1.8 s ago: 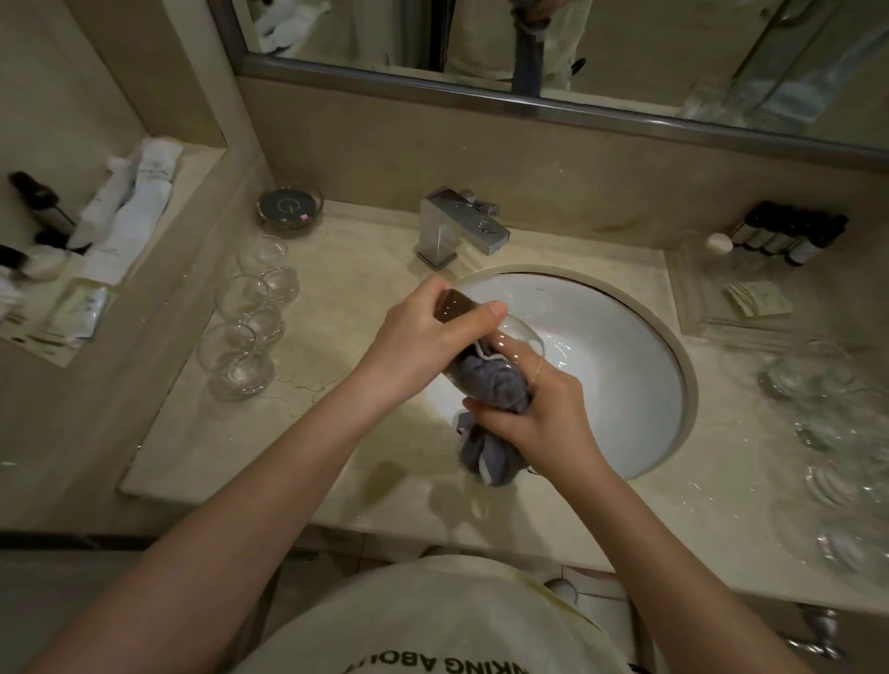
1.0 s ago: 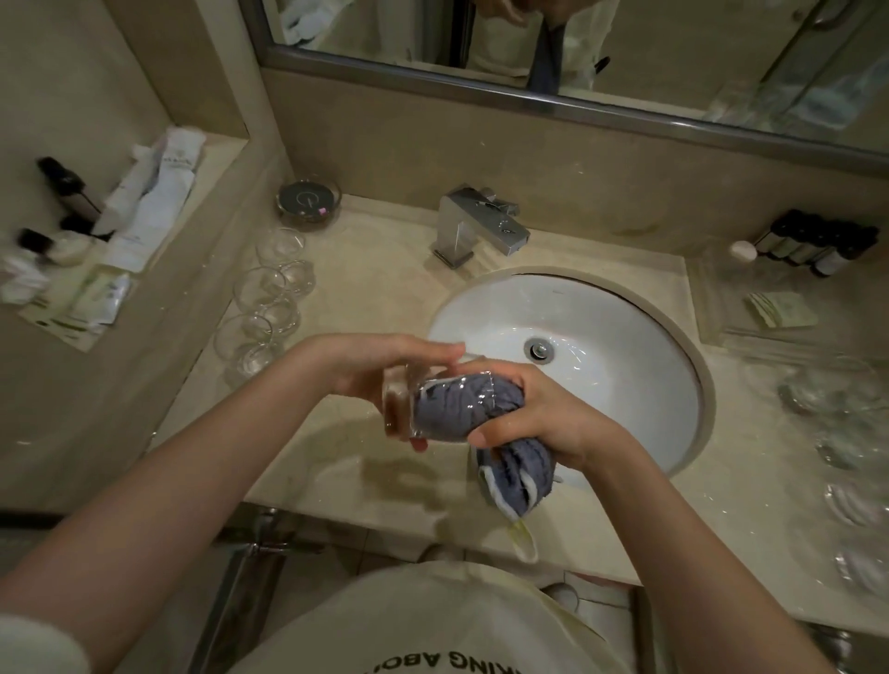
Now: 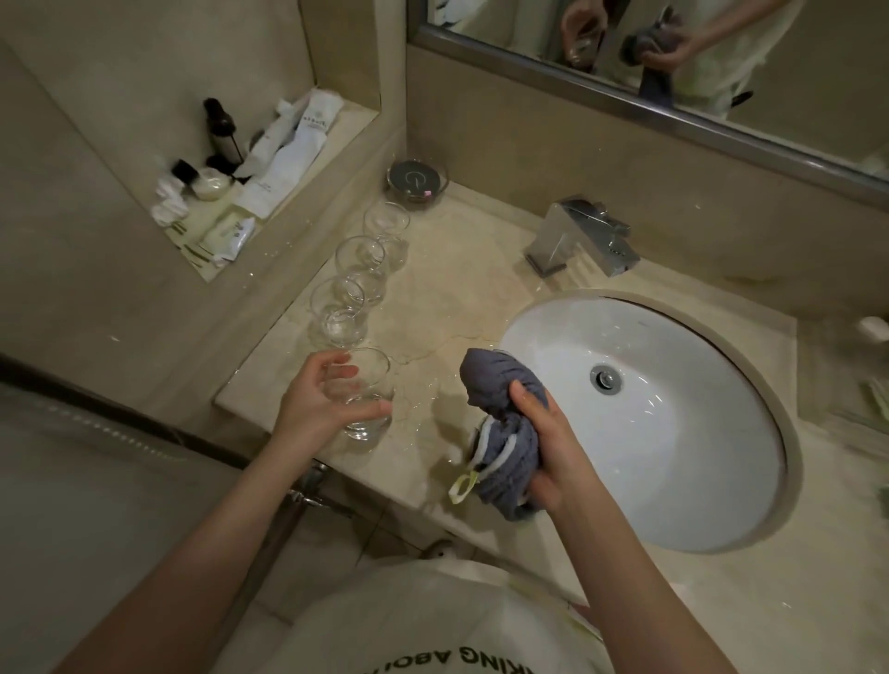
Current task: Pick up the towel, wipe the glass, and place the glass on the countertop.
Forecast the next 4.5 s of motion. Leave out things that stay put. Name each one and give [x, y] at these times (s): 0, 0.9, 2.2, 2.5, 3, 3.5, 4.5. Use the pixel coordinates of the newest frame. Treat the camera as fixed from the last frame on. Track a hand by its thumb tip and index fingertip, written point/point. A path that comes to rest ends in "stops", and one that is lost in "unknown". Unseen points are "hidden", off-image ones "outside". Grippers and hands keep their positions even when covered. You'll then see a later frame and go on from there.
blue-gray towel: [503, 434] [496, 447] [729, 580] outside outside outside outside
clear drinking glass: [361, 395] [303, 358] stops
left hand: [392, 410]/[354, 355] [338, 376]/[286, 333] [676, 438]/[651, 410] [839, 539]/[806, 501] outside outside outside
right hand: [505, 380]/[493, 374] [508, 403]/[490, 391] [814, 573]/[764, 537] outside/[880, 647] outside outside outside

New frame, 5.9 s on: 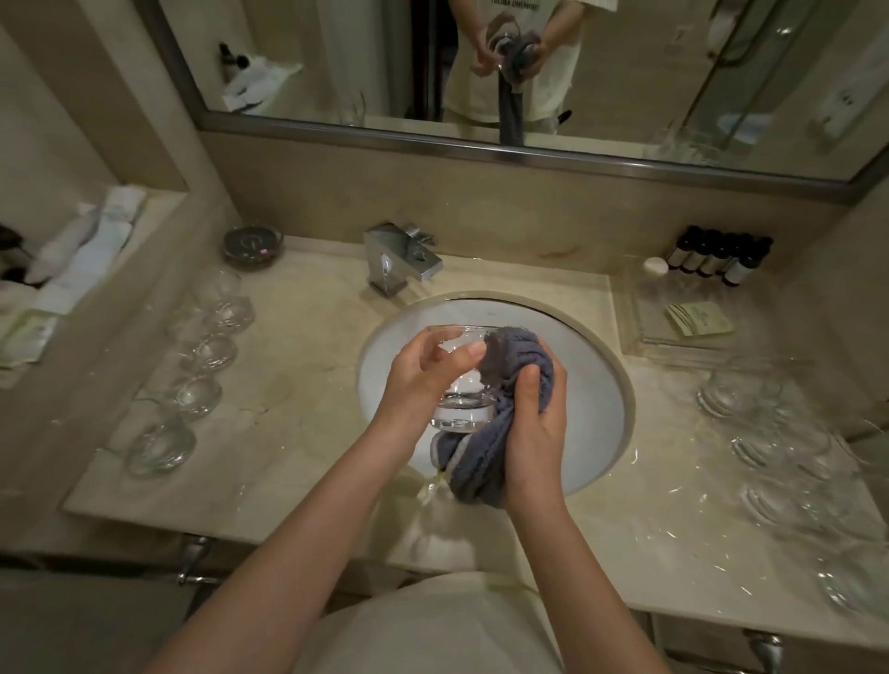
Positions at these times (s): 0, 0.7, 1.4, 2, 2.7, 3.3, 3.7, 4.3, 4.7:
blue-gray towel: [500, 417] [443, 394] [425, 409] [439, 461] [429, 462] [378, 465] [382, 452] [397, 463] [393, 464]
clear drinking glass: [465, 379] [416, 360] [377, 391] [400, 423] [414, 411] [383, 413] [389, 407] [374, 400] [382, 411]
left hand: [483, 351]/[472, 330] [392, 301]/[412, 323] [382, 350]/[403, 347] [435, 413]/[435, 390] [397, 355]/[407, 404] [373, 353]/[369, 391] [387, 347]/[376, 371] [361, 370]/[363, 363] [384, 352]/[366, 384]
right hand: [529, 361]/[526, 336] [464, 343]/[479, 318] [392, 413]/[410, 349] [390, 481]/[393, 429] [393, 464]/[387, 425] [340, 457]/[339, 406] [344, 466]/[364, 381] [376, 381]/[354, 401] [371, 387]/[361, 398]

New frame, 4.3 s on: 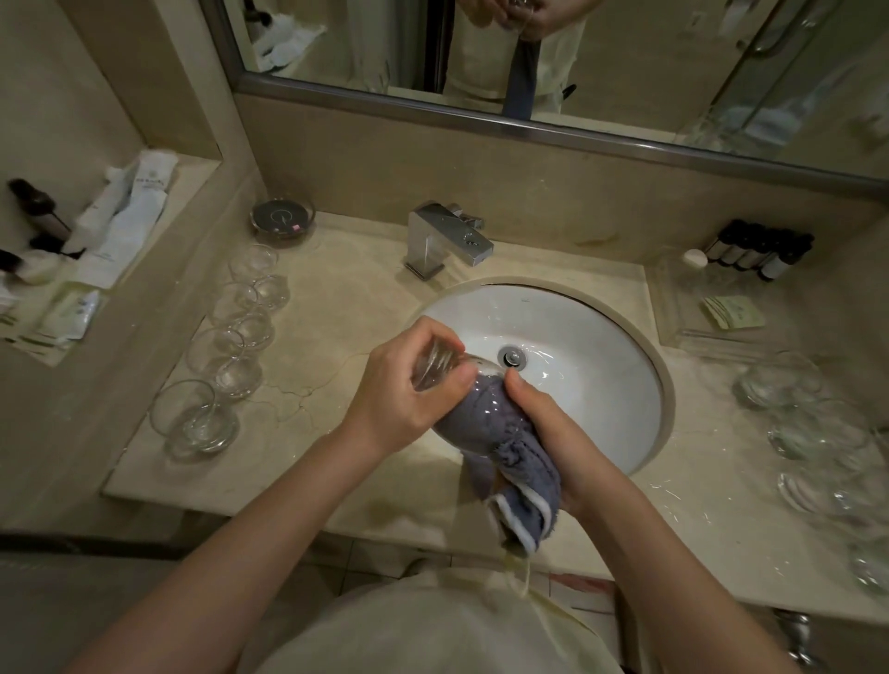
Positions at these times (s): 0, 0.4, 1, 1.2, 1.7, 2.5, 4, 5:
blue-gray towel: [507, 456] [494, 455] [496, 450] [504, 457] [492, 462] [483, 455] [475, 391] [491, 405]
clear drinking glass: [461, 389] [462, 400] [466, 395] [467, 402] [447, 412] [428, 421] [312, 289] [312, 282]
left hand: [468, 360]/[458, 352] [480, 341]/[451, 372] [477, 337]/[442, 372] [465, 381]/[456, 367] [447, 395]/[436, 372] [432, 377]/[427, 391] [340, 294]/[303, 255] [344, 296]/[299, 256]
right hand: [491, 372]/[448, 391] [472, 377]/[451, 387] [501, 365]/[458, 381] [505, 370]/[452, 394] [484, 379]/[434, 410] [474, 377]/[432, 404] [505, 341]/[468, 351] [521, 355]/[484, 371]

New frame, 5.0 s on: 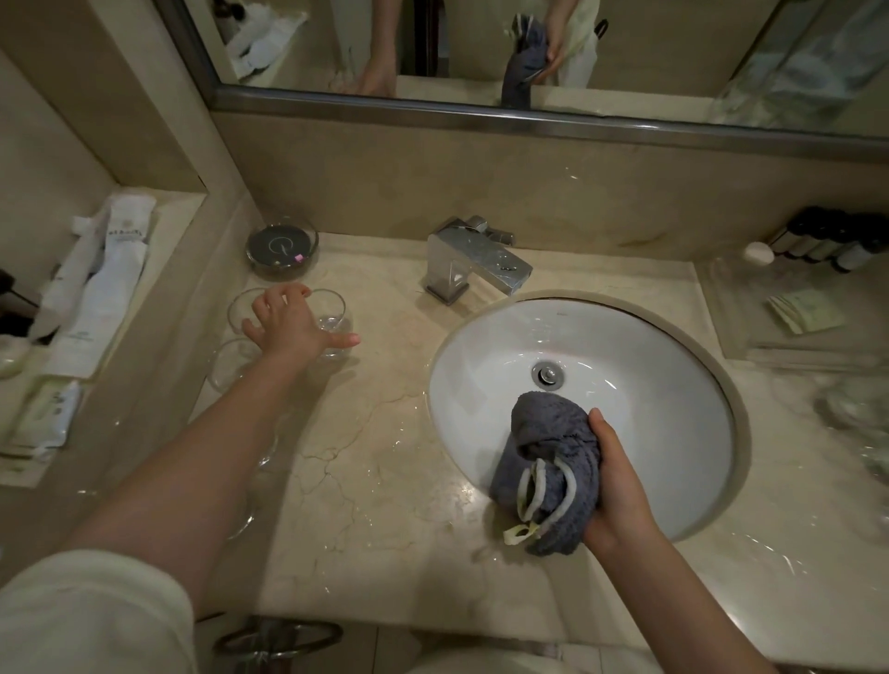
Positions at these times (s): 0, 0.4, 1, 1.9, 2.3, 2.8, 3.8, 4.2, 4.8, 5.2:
blue-gray towel: [551, 470] [613, 485] [855, 600] outside outside outside [669, 489] [659, 489] [663, 484] [668, 485]
clear drinking glass: outside outside outside outside outside [824, 471] [624, 495] [617, 469] [643, 469] [644, 473]
left hand: [362, 337]/[306, 294] [470, 319]/[432, 281] [840, 451]/[794, 405] outside outside outside/[824, 434] [715, 477]/[622, 411] [688, 435]/[601, 411] [659, 394]/[638, 401] [756, 485]/[625, 418]
right hand: [585, 411]/[535, 422] [662, 435]/[603, 434] outside/[860, 551] outside outside outside [741, 447]/[681, 418] [741, 452]/[699, 409] [739, 436]/[692, 405] [741, 445]/[702, 411]

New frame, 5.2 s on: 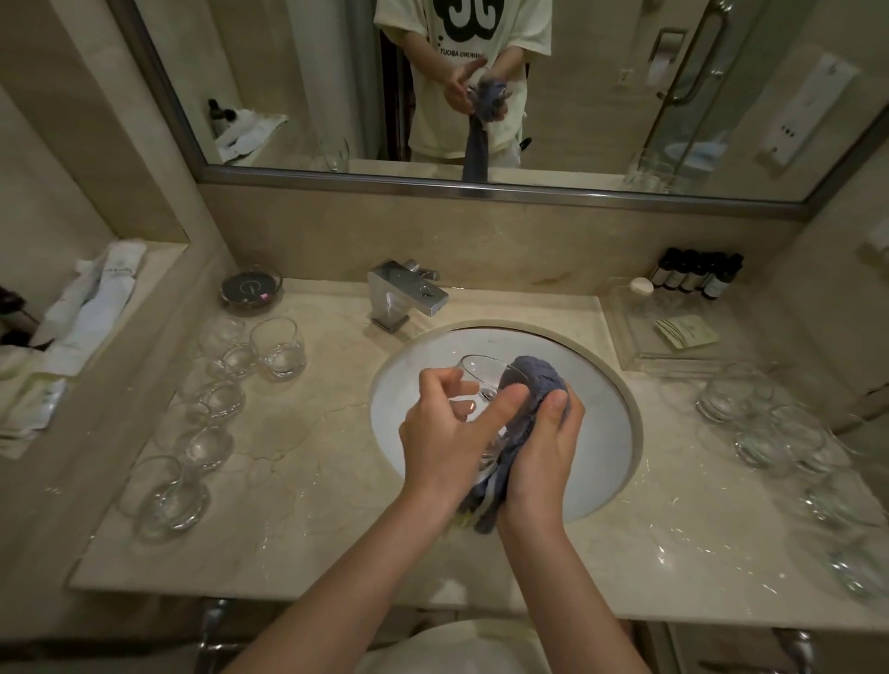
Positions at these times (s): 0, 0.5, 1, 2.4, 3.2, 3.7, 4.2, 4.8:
blue-gray towel: [517, 431] [517, 436] [524, 436] [548, 431] [510, 450] [510, 457] [488, 465] [466, 473]
clear drinking glass: [483, 410] [483, 428] [492, 428] [476, 410] [455, 422] [462, 426] [452, 421] [445, 410]
left hand: [523, 389]/[476, 376] [471, 352]/[466, 370] [463, 346]/[479, 382] [455, 375]/[467, 382] [451, 381]/[472, 415] [461, 377]/[451, 412] [450, 358]/[441, 404] [456, 395]/[438, 380]
right hand: [558, 392]/[541, 375] [560, 392]/[539, 378] [573, 387]/[550, 375] [541, 377]/[532, 367] [473, 400]/[459, 418] [467, 457]/[445, 417] [452, 465]/[435, 417] [435, 444]/[418, 410]

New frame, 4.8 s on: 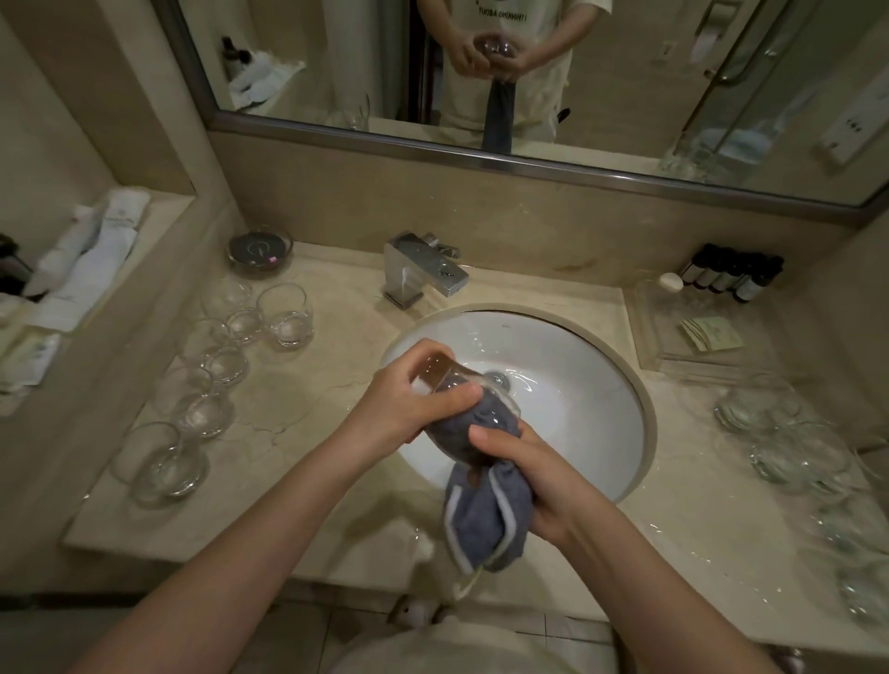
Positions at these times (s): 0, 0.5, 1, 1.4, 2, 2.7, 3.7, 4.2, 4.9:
blue-gray towel: [486, 479] [485, 490] [496, 498] [495, 475] [508, 482] [507, 498] [455, 462] [449, 449] [432, 454]
clear drinking glass: [465, 406] [461, 423] [468, 435] [485, 413] [477, 423] [455, 449] [353, 443] [302, 390] [280, 347]
left hand: [481, 393]/[458, 372] [482, 403]/[459, 383] [468, 382]/[451, 410] [481, 357]/[463, 402] [487, 392]/[461, 388] [464, 399]/[461, 411] [364, 461]/[385, 409] [328, 402]/[303, 356] [312, 375]/[271, 327]
right hand: [456, 447]/[436, 404] [479, 425]/[435, 421] [466, 440]/[435, 429] [474, 437]/[459, 404] [491, 403]/[453, 422] [485, 414]/[450, 434] [452, 379]/[413, 428] [456, 373]/[414, 414] [434, 381]/[400, 423]

